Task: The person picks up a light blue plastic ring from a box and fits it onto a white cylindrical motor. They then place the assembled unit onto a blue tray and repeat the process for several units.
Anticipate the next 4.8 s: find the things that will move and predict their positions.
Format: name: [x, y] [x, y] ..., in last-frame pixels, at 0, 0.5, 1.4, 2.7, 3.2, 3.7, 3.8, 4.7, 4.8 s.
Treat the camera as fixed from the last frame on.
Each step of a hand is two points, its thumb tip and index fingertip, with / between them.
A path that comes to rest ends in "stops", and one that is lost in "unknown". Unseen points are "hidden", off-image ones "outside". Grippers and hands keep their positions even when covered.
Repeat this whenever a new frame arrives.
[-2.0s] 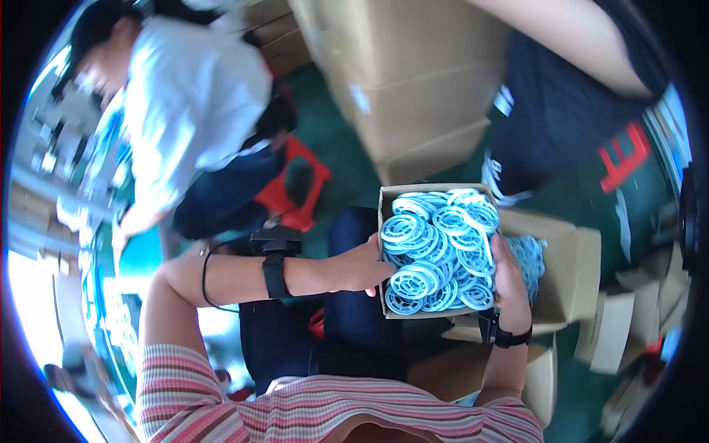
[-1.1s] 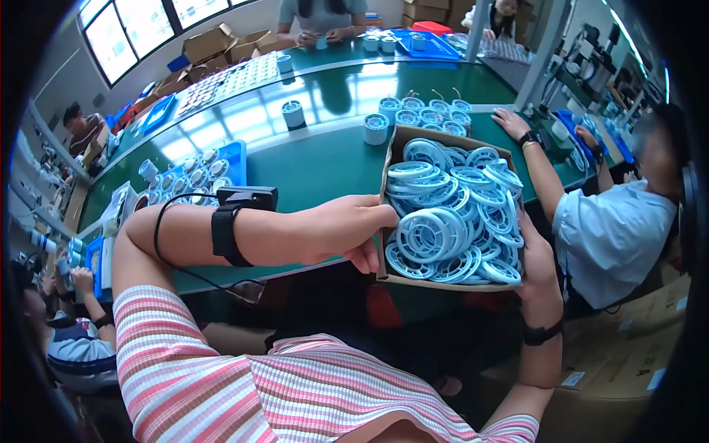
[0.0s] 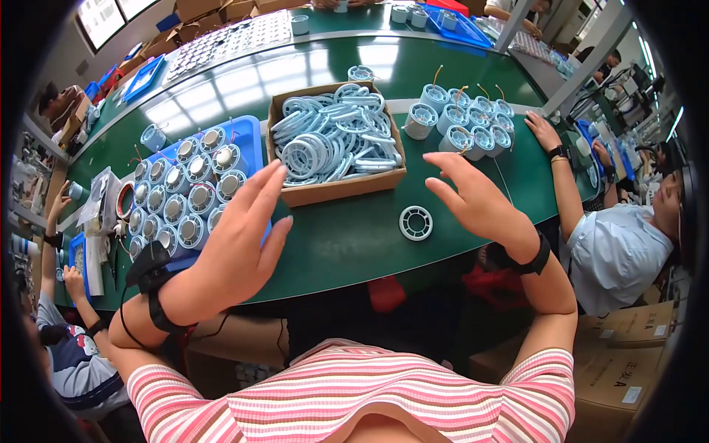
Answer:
white cylindrical motor: [218, 218] [218, 218] [218, 218] [230, 230] [335, 239] [324, 240] [324, 243] [335, 241] [334, 239]
light blue plastic ring: [415, 223] [418, 222] [422, 214] [412, 218] [411, 215] [403, 213] [401, 213] [402, 209] [404, 208]
left hand: [283, 220]/[281, 167] [347, 291]/[365, 261] [324, 206]/[307, 183] [238, 234]/[217, 208] [337, 255]/[332, 221] [312, 261]/[315, 210] [333, 269]/[309, 212] [339, 260]/[319, 220] [338, 258]/[318, 219]
right hand: [431, 187]/[428, 159] [416, 245]/[404, 218] [428, 238]/[417, 213] [406, 240]/[414, 189] [396, 242]/[396, 208] [382, 237]/[380, 210] [381, 238]/[376, 215] [382, 240]/[371, 220] [382, 238]/[373, 220]

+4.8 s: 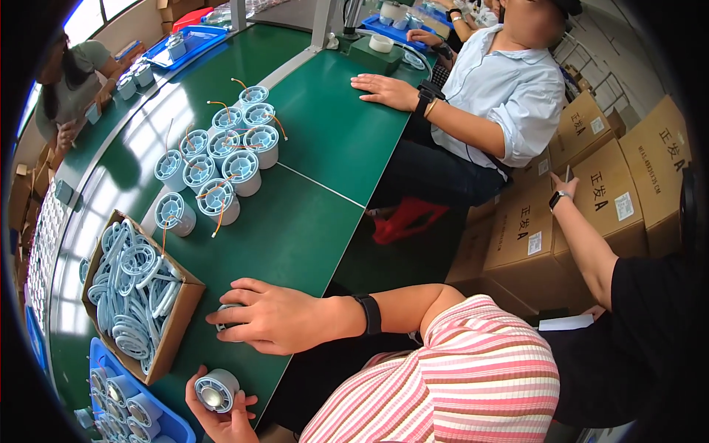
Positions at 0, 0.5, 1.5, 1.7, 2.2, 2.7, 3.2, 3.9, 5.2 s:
white cylindrical motor: [216, 391] [217, 391] [233, 387] [235, 384] [232, 396] [231, 394] [237, 383] [231, 233] hidden
light blue plastic ring: [229, 319] [235, 318] [229, 334] [214, 393] [228, 399] [228, 397] [234, 387] [231, 226] hidden
white cylindrical motor: [143, 409] [143, 409] [143, 409] [143, 409] [143, 409] [143, 409] [143, 409] [152, 414] [246, 379]
left hand: [237, 392]/[197, 374] [236, 391]/[196, 374] [268, 389]/[222, 360] [268, 384]/[225, 355] [267, 386]/[232, 356] [250, 397]/[237, 355] [240, 396]/[227, 365] [161, 424]/[137, 400] [274, 389]/[229, 356]
right hand: [249, 341]/[226, 338] [249, 342]/[225, 336] [272, 327]/[227, 297] [263, 375]/[205, 353] [273, 388]/[213, 380] [275, 383]/[218, 379] [272, 371]/[223, 373] [198, 284]/[173, 290] [281, 344]/[234, 327]

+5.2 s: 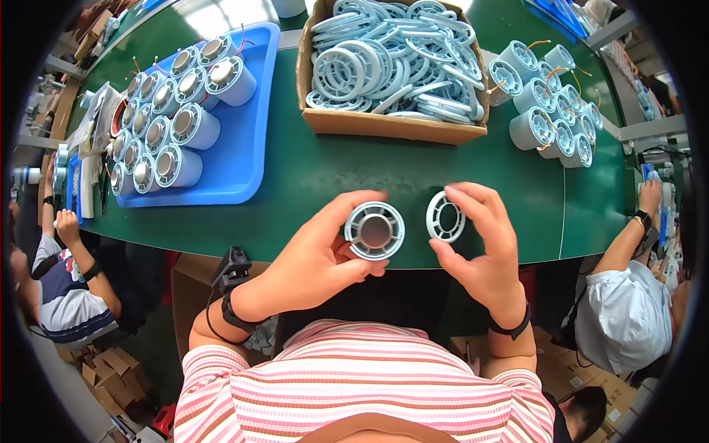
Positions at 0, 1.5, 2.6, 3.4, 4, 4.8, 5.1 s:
white cylindrical motor: [374, 230] [529, 198] [588, 194] [588, 194] hidden hidden hidden
light blue plastic ring: [445, 217] [540, 196] [595, 194] [595, 194] hidden hidden hidden
white cylindrical motor: [229, 80] [229, 80] [322, 220] [387, 231] [400, 232] [552, 197] [592, 191]
light blue plastic ring: hidden hidden [475, 126] [439, 228] [400, 233] [563, 197] [600, 191]
left hand: [377, 265]/[382, 196] [246, 124]/[256, 87] [311, 248]/[333, 187] [387, 261]/[389, 197] [389, 252]/[402, 197] [212, 133]/[200, 104] [204, 155]/[212, 105]
right hand: [433, 248]/[443, 196] [525, 214]/[538, 175] [494, 153]/[497, 138] [426, 253]/[433, 210] [400, 259]/[409, 199] [543, 209]/[564, 174] [584, 177]/[607, 159]

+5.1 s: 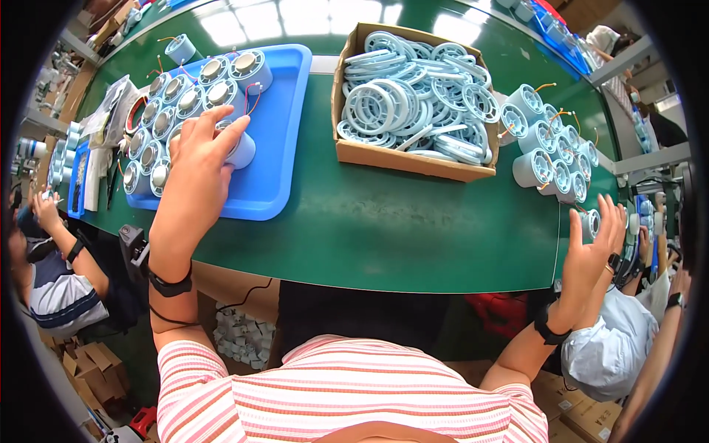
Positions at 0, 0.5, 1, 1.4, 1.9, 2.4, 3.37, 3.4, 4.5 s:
white cylindrical motor: [233, 146] [318, 219] [372, 243] [403, 255] [406, 257] [408, 263] [407, 265] [407, 264] [580, 229]
light blue plastic ring: hidden [497, 101] [443, 240] [433, 260] [410, 261] [410, 267] [410, 268] [410, 267] [587, 229]
white cylindrical motor: [163, 177] [163, 177] [163, 177] [163, 177] [163, 177] [163, 177] [163, 177] [163, 177] [209, 174]
left hand: [227, 167]/[241, 119] [312, 233]/[315, 165] [359, 268]/[381, 206] [402, 289]/[411, 231] [396, 281]/[415, 231] [395, 289]/[417, 232] [403, 271]/[413, 232] [404, 267]/[412, 232] [197, 196]/[210, 149]
right hand: [580, 212]/[602, 195] [517, 118]/[508, 95] [452, 256]/[444, 227] [425, 283]/[440, 231] [402, 282]/[423, 215] [400, 286]/[417, 234] [401, 289]/[414, 235] [400, 289]/[413, 235] [517, 149]/[518, 126]

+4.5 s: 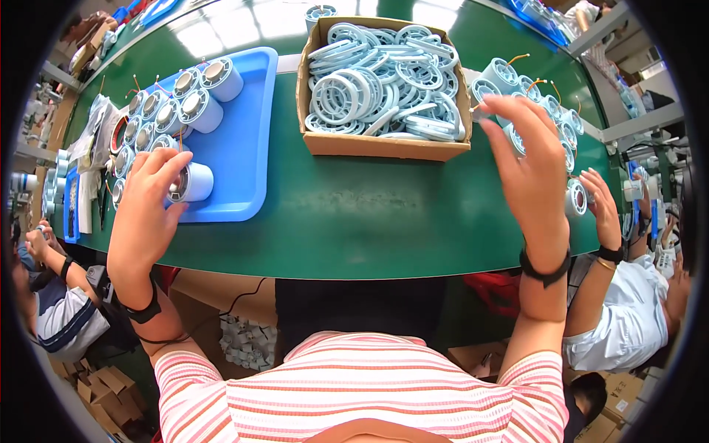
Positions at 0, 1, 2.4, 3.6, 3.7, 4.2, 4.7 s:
white cylindrical motor: [188, 182] [358, 234] [402, 252] [557, 210] [570, 205] stops
light blue plastic ring: hidden [437, 243] [408, 255] [566, 211] [580, 207] [580, 207] hidden
white cylindrical motor: [201, 110] [201, 110] [201, 110] [326, 246] [338, 242] [366, 244] [387, 247]
light blue plastic ring: hidden hidden hidden [474, 126] [457, 196] [435, 233] [392, 250]
left hand: [180, 206]/[188, 159] [364, 264]/[363, 198] [382, 255]/[388, 214] [331, 272]/[335, 214] [343, 265]/[346, 208] [365, 274]/[374, 213] [374, 276]/[394, 217]
right hand: [492, 123]/[490, 99] [433, 261]/[436, 219] [403, 270]/[386, 230] [496, 115]/[489, 94] [474, 185]/[466, 164] [427, 261]/[435, 212] [385, 281]/[382, 223]

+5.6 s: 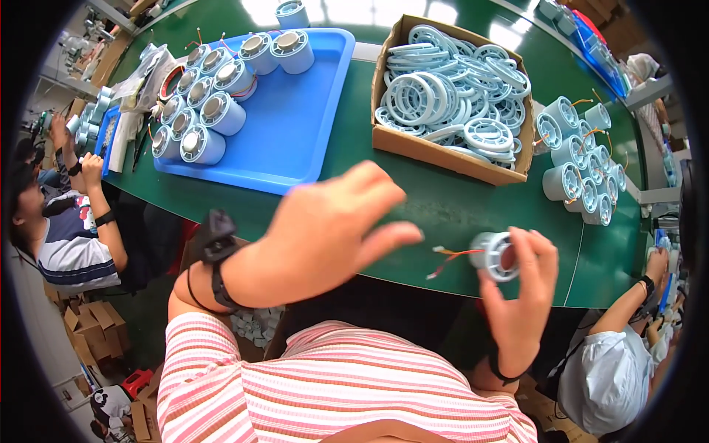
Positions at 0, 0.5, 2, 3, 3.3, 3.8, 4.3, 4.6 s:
white cylindrical motor: [495, 256] [602, 264] hidden hidden hidden hidden hidden hidden
white cylindrical motor: [292, 51] [296, 50] [431, 252] [451, 264] [587, 255] [619, 258] [619, 258] hidden
light blue plastic ring: hidden hidden [433, 254] [458, 266] [596, 256] [619, 259] hidden hidden
white cylindrical motor: [202, 145] [202, 145] [202, 145] [202, 145] [204, 147] [209, 149] [372, 236] [389, 223]
light blue plastic ring: hidden hidden hidden hidden hidden hidden [464, 227] [462, 243]
left hand: [396, 232]/[399, 193] [281, 50]/[311, 26] [418, 278]/[439, 225] [411, 254]/[423, 212] [220, 134]/[204, 110] [211, 166]/[201, 125] [358, 259]/[379, 205] [363, 241]/[393, 185]
right hand: [498, 271]/[514, 230] [590, 233]/[605, 208] [419, 283]/[444, 233] [459, 280]/[465, 242] [580, 262]/[597, 244] [481, 138]/[472, 122] [485, 219]/[480, 200] [468, 254]/[475, 224]

